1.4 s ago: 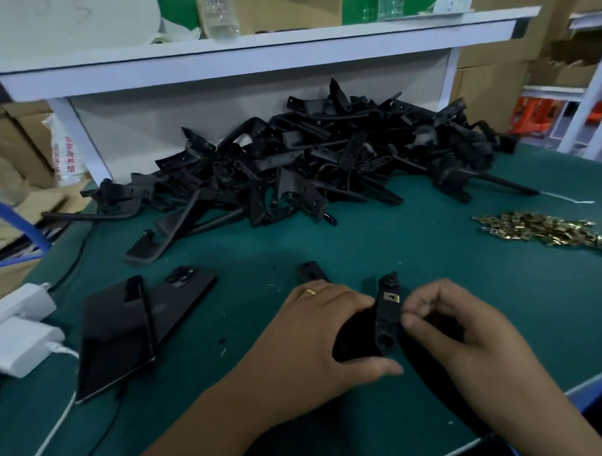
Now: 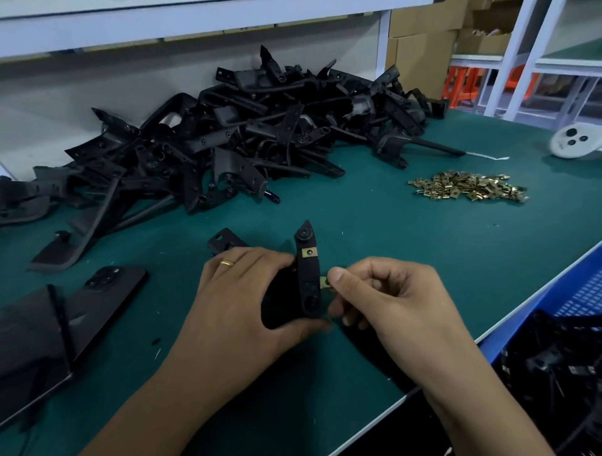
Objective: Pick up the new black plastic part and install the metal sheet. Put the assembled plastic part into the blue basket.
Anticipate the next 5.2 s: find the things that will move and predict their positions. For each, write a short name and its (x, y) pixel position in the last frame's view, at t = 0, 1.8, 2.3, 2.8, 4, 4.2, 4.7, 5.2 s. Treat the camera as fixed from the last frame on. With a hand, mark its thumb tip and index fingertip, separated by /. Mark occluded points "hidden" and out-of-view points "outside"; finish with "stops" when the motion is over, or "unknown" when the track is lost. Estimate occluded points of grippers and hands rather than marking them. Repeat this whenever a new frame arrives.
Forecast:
black plastic bracket: (299, 277) (352, 259) hidden hidden hidden hidden hidden hidden
black plastic bracket: (318, 163) (318, 163) (318, 163) (318, 163) (325, 195) (359, 207) (285, 276) (301, 269)
left hand: (333, 325)/(301, 270) (348, 324)/(317, 232) unknown
right hand: (335, 269)/(331, 296) (352, 258)/(376, 289) unknown

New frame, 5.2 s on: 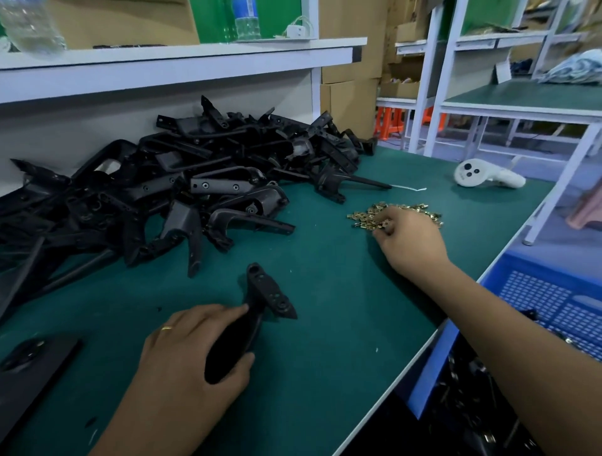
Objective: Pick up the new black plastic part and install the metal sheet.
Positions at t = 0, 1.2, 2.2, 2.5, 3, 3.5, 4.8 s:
black plastic bracket: (250, 315) (252, 321) (276, 322) (276, 331) (284, 354) (277, 362) (251, 347)
small brass clip: hidden hidden (293, 299) (295, 309) (308, 333) (307, 339) (257, 327)
left hand: (255, 363)/(254, 310) (239, 362)/(242, 325) (249, 360)/(269, 323) (252, 359)/(275, 332) (250, 368)/(272, 345) (248, 382)/(274, 346) (232, 385)/(245, 285)
right hand: (378, 229)/(376, 221) (346, 286)/(343, 287) (297, 301)/(296, 306) (301, 311)/(299, 311) (312, 337)/(285, 309) (309, 341)/(296, 317) (265, 319)/(271, 354)

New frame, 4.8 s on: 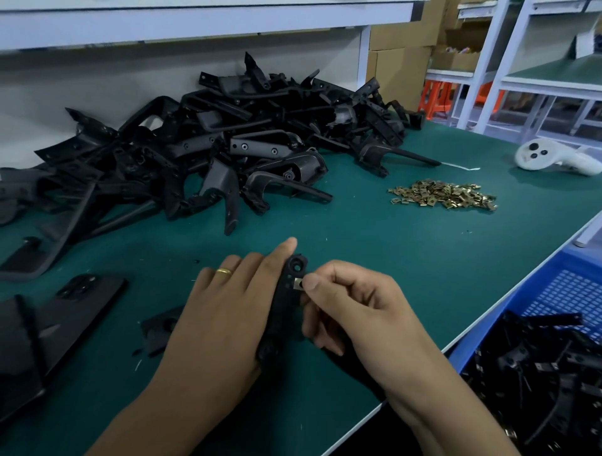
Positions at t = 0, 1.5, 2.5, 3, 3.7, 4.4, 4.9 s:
black plastic bracket: (280, 308) (277, 299) (293, 315) (272, 308) (268, 305) (272, 275) (271, 272)
small brass clip: (298, 284) (293, 274) (296, 283) (282, 282) (285, 280) (278, 255) (277, 252)
small brass clip: hidden hidden hidden hidden (425, 229) (345, 281) (354, 279)
left hand: (264, 340)/(284, 246) (267, 322)/(273, 226) (290, 326)/(278, 224) (287, 315)/(275, 268) (268, 319)/(249, 273) (257, 302)/(255, 277) (259, 298)/(259, 274)
right hand: (307, 277)/(311, 312) (304, 268)/(300, 304) (307, 277)/(320, 319) (416, 223)/(418, 239) (437, 229)/(430, 227) (346, 286)/(342, 270) (360, 279)/(368, 277)

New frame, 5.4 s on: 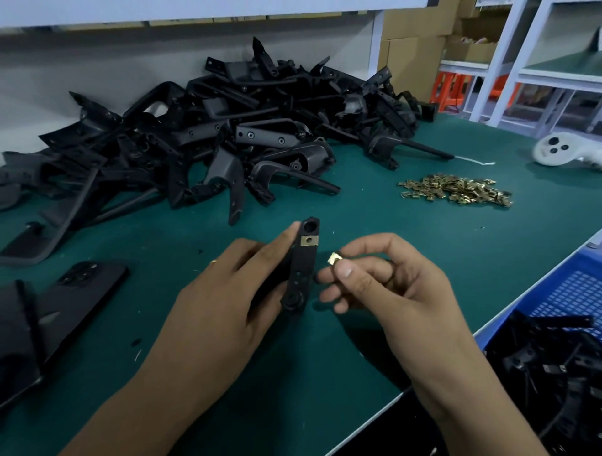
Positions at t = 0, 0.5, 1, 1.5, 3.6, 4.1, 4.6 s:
small brass clip: (335, 260) (309, 278) (311, 286) (319, 277) hidden hidden hidden
left hand: (285, 286)/(295, 221) (278, 271)/(281, 216) (264, 276)/(284, 228) (284, 281)/(286, 223) unknown
right hand: (345, 269)/(341, 262) (321, 282)/(318, 286) (318, 288)/(323, 300) (327, 276)/(327, 282) unknown

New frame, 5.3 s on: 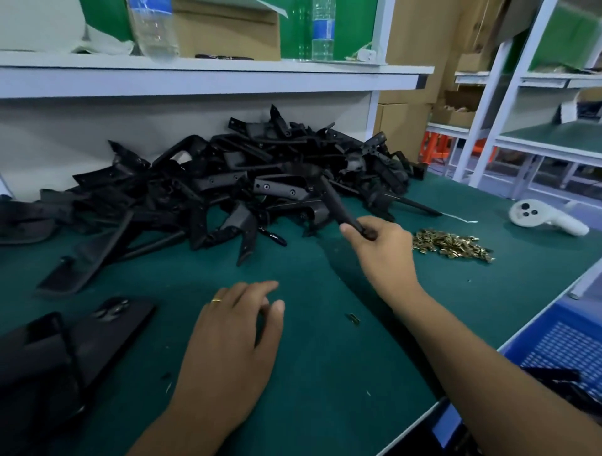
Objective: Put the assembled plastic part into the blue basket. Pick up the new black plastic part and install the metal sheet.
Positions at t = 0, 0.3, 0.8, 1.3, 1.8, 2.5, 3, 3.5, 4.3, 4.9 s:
black plastic bracket: (329, 196) (226, 257) (308, 307) (315, 309) (317, 311) (310, 303) (313, 314) (312, 316) (316, 321) (318, 319)
small brass clip: (353, 319) (353, 319) (359, 310) (366, 300) (357, 298) (329, 284) (338, 300) (338, 299) (346, 307) (346, 303)
small brass clip: hidden hidden hidden hidden hidden hidden hidden (378, 322) (362, 339) (360, 338)
left hand: (282, 299)/(282, 281) (273, 295)/(262, 268) (298, 333)/(294, 285) (310, 336)/(312, 280) (311, 338)/(318, 281) (299, 335)/(306, 283) (305, 339)/(297, 301) (305, 340)/(299, 304) (315, 345)/(309, 304) (316, 342)/(313, 301)
right hand: (345, 225)/(351, 240) (274, 345)/(275, 338) (349, 319)/(350, 309) (373, 307)/(370, 298) (368, 303)/(362, 299) (344, 311)/(338, 281) (424, 262)/(425, 252) (380, 331)/(390, 331) (371, 350)/(376, 343) (371, 349)/(374, 350)

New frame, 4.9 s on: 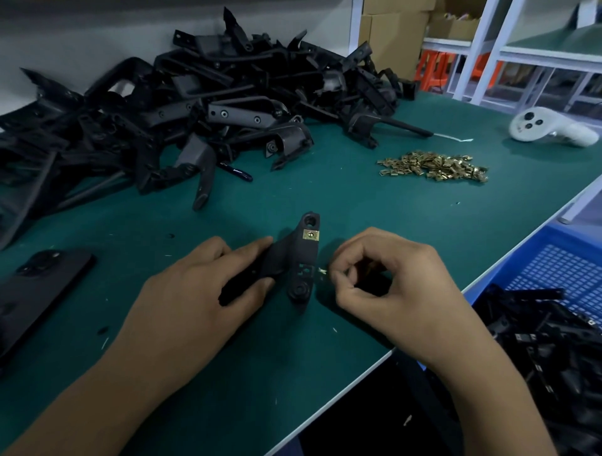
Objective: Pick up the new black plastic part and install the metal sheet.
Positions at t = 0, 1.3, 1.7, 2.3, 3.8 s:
black plastic bracket: (287, 258) (283, 253) (282, 252) (287, 258) (295, 268)
small brass clip: (310, 235) (306, 229) (306, 227) (312, 236) (321, 242)
left hand: (272, 281)/(272, 235) (265, 283)/(268, 232) (266, 280)/(267, 230) (269, 284)/(271, 236) (277, 295)/(285, 243)
right hand: (337, 283)/(339, 283) (323, 274)/(326, 268) (326, 273)/(329, 266) (321, 277)/(323, 270) (327, 286)/(333, 274)

